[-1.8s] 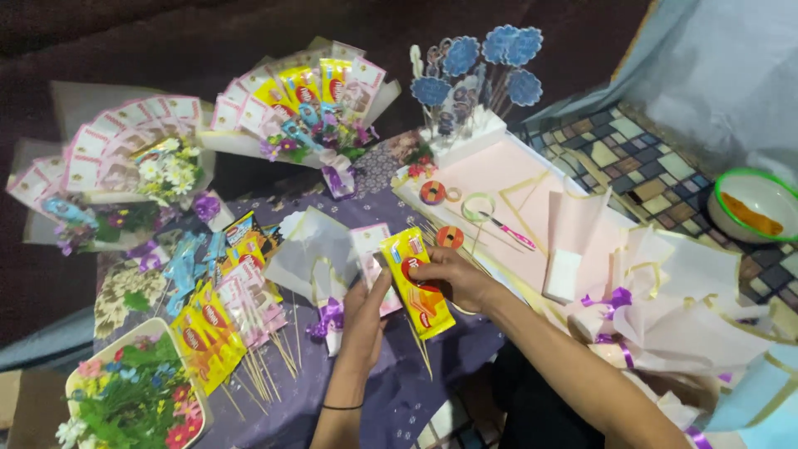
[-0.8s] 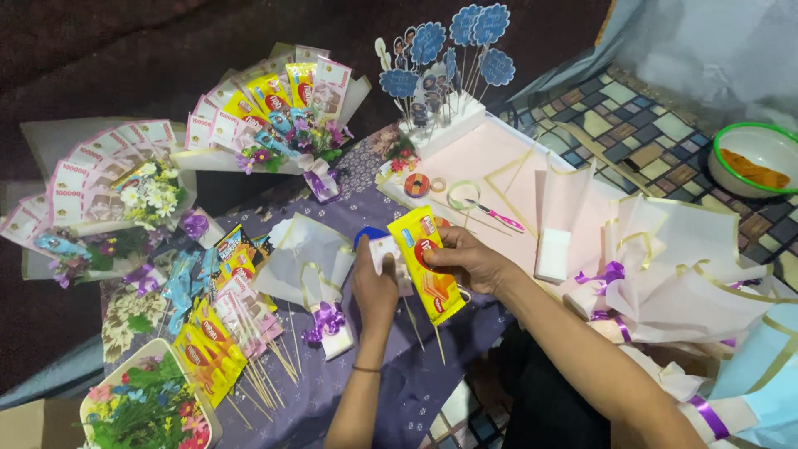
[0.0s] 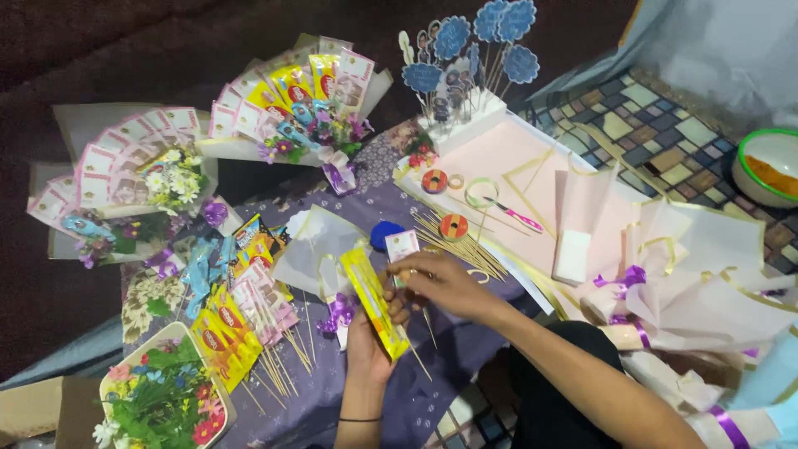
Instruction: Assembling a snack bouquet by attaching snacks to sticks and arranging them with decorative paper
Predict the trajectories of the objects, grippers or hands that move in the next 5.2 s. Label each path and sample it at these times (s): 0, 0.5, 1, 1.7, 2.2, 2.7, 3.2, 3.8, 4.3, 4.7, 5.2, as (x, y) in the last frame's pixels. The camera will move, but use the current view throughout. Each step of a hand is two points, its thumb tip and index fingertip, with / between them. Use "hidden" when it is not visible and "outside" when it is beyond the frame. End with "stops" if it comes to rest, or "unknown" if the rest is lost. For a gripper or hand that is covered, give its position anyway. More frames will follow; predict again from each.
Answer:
yellow wafer packet on a stick: (375, 303) (377, 306) (377, 305) (388, 301) (386, 301) (380, 292) (408, 276) (416, 284) (416, 286) (407, 295) (405, 293)
left hand: (374, 295)/(385, 276) (376, 301)/(389, 285) (359, 293)/(386, 280) (372, 290)/(401, 285) (389, 301)/(393, 285) (381, 286)/(371, 273) (403, 278)/(395, 268) (405, 285)/(405, 288) (408, 288)/(404, 292) (408, 287)/(405, 288) (401, 298)/(400, 299)
right hand: (407, 279)/(392, 273) (396, 294)/(400, 296) (401, 293)/(402, 293) (398, 297)/(400, 296) (405, 297)/(389, 296) (401, 294)/(399, 276) (416, 301)/(420, 291) (430, 297)/(435, 289) (430, 300)/(435, 290) (456, 278)/(450, 274) (438, 308)/(445, 300)

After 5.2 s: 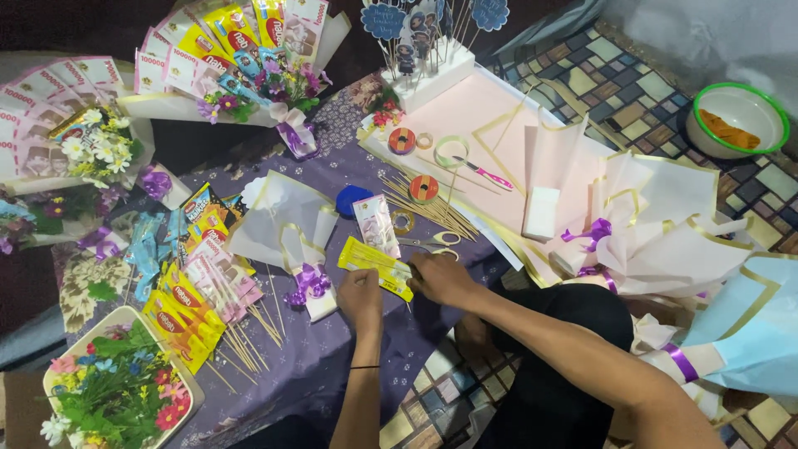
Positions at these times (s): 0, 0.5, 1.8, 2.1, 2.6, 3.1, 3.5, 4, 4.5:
yellow wafer packet on a stick: (378, 268) (378, 266) (362, 275) (361, 277) (361, 279) (363, 280) (365, 284) stops
left hand: (373, 273)/(372, 274) (370, 271)/(369, 274) (360, 270)/(338, 263) (360, 270)/(339, 256) (361, 272)/(344, 259) (365, 270)/(350, 261) (366, 273)/(355, 260) (367, 280)/(355, 266) (365, 278)/(357, 267)
right hand: (412, 283)/(420, 274) (412, 281)/(414, 275) (421, 299)/(417, 301) (417, 302)/(414, 308) (418, 308)/(412, 312) (415, 314)/(413, 314) (431, 262)/(429, 256) (454, 241)/(446, 233) (443, 252)/(435, 237)

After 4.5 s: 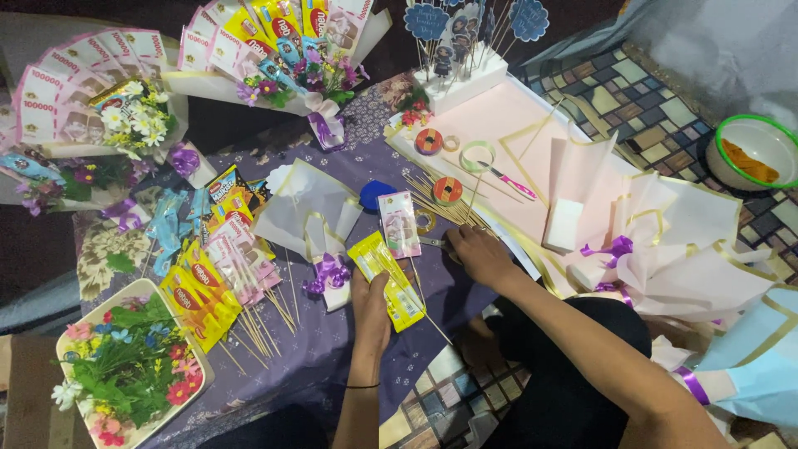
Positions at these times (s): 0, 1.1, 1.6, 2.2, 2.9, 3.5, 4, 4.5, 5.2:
yellow wafer packet on a stick: (387, 281) (382, 284) (382, 281) (378, 284) (376, 280) (372, 276) (371, 275) (369, 276) (400, 270)
cream-handled scissors: (446, 246) (451, 251) (473, 252) (462, 243) (467, 235) stops
left hand: (387, 270)/(378, 258) (386, 270)/(372, 260) (381, 271)/(372, 257) (389, 276)/(372, 260) (361, 263)/(355, 250) (363, 260)/(354, 248) (364, 259)/(353, 249) (370, 262)/(352, 248) (376, 270)/(385, 238)
right hand: (461, 252)/(454, 236) (469, 261)/(462, 245) (480, 276)/(478, 254) (480, 268)/(479, 247) (426, 291)/(434, 290) (427, 320)/(421, 323) (426, 320)/(420, 322) (421, 313)/(418, 312) (391, 266)/(398, 252)

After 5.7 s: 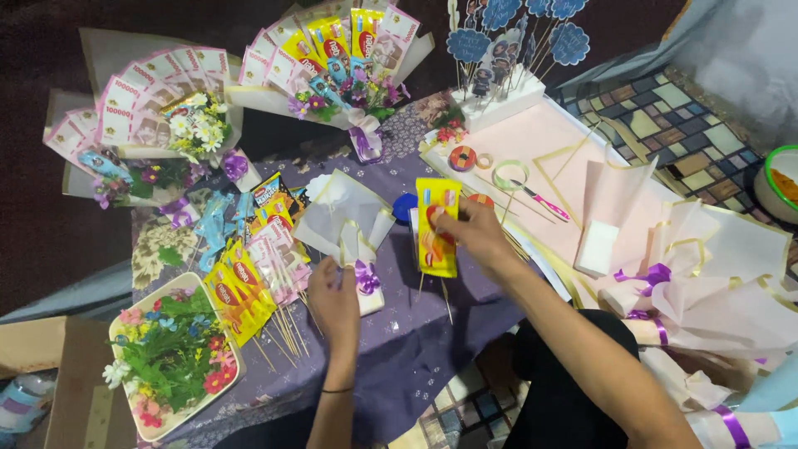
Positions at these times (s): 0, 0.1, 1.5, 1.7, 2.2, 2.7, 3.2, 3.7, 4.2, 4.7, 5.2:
yellow wafer packet on a stick: (438, 228) (443, 211) (429, 186) (421, 196) (414, 200) (410, 198) (406, 204) stops
white paper bouquet wrapper with purple bow: (348, 233) (349, 231) (393, 255) (393, 256) (404, 259) (407, 252) (409, 253) (412, 255) stops
left hand: (352, 270)/(332, 259) (363, 270)/(334, 268) (410, 315)/(404, 290) (409, 314)/(406, 294) (413, 318)/(416, 305) (416, 310)/(412, 279) (414, 308)/(407, 279) (417, 315)/(420, 300) (419, 318)/(419, 316) (420, 319)/(420, 295) (418, 317)/(418, 296)
right hand: (431, 220)/(435, 226) (439, 202)/(440, 203) (430, 180)/(426, 169) (422, 188)/(418, 182) (415, 195)/(411, 187) (411, 199)/(414, 184) (406, 207)/(408, 196) (399, 203)/(397, 186) (398, 199)/(397, 187) (400, 194)/(398, 179) (395, 199)/(394, 189)

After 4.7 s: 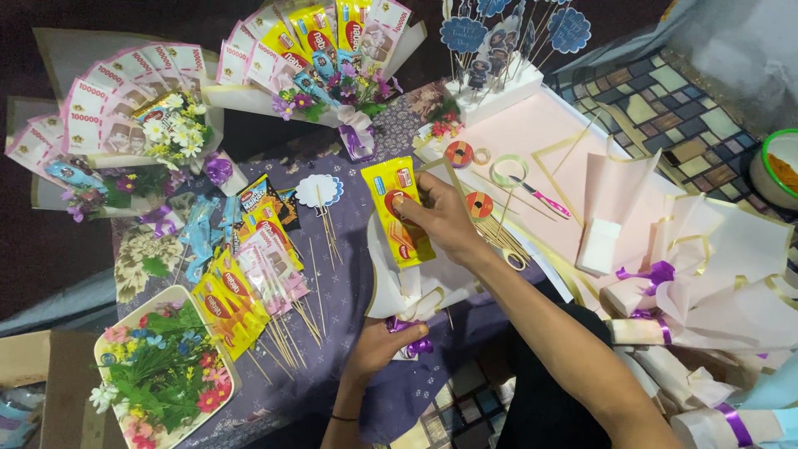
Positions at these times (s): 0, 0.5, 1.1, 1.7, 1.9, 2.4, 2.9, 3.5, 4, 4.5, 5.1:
yellow wafer packet on a stick: (399, 212) (396, 216) (396, 212) (388, 215) (392, 209) (389, 214) (393, 209) (389, 218) (386, 220) stops
right hand: (395, 203)/(392, 186) (390, 209)/(388, 198) (390, 205)/(386, 193) (383, 208)/(382, 195) (388, 200)/(387, 190) (381, 206)/(382, 198) (390, 200)/(388, 190) (381, 209)/(384, 206) (381, 212)/(381, 207) (381, 213)/(379, 209) (378, 217)/(378, 213)

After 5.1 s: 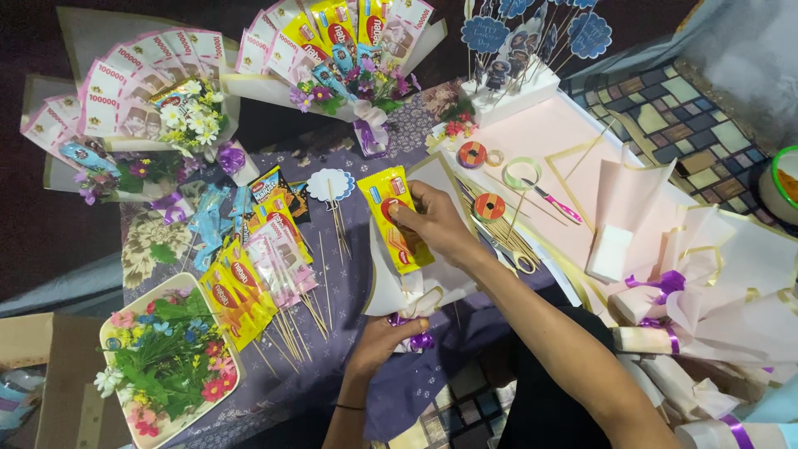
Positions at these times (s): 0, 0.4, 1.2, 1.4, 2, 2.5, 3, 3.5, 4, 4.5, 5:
yellow wafer packet on a stick: (397, 220) (397, 217) (390, 223) (388, 224) (387, 227) (387, 229) (383, 231) (390, 221) (384, 226) (383, 224) (377, 229)
left hand: (422, 326)/(414, 299) (420, 324)/(416, 300) (421, 325)/(417, 299) (420, 325)/(418, 299) (420, 324)/(418, 301) (420, 325)/(415, 310) (416, 322)/(421, 314) (395, 334)/(393, 294) (415, 330)/(412, 306) (418, 328)/(408, 296) (421, 327)/(411, 295)
right hand: (390, 211)/(390, 207) (391, 210)/(389, 197) (387, 215)/(383, 209) (386, 216)/(383, 211) (385, 220)/(382, 214) (384, 222)/(383, 218) (385, 228)/(379, 218) (396, 219)/(388, 204) (387, 223)/(380, 207) (386, 221)/(379, 207) (382, 227)/(374, 215)

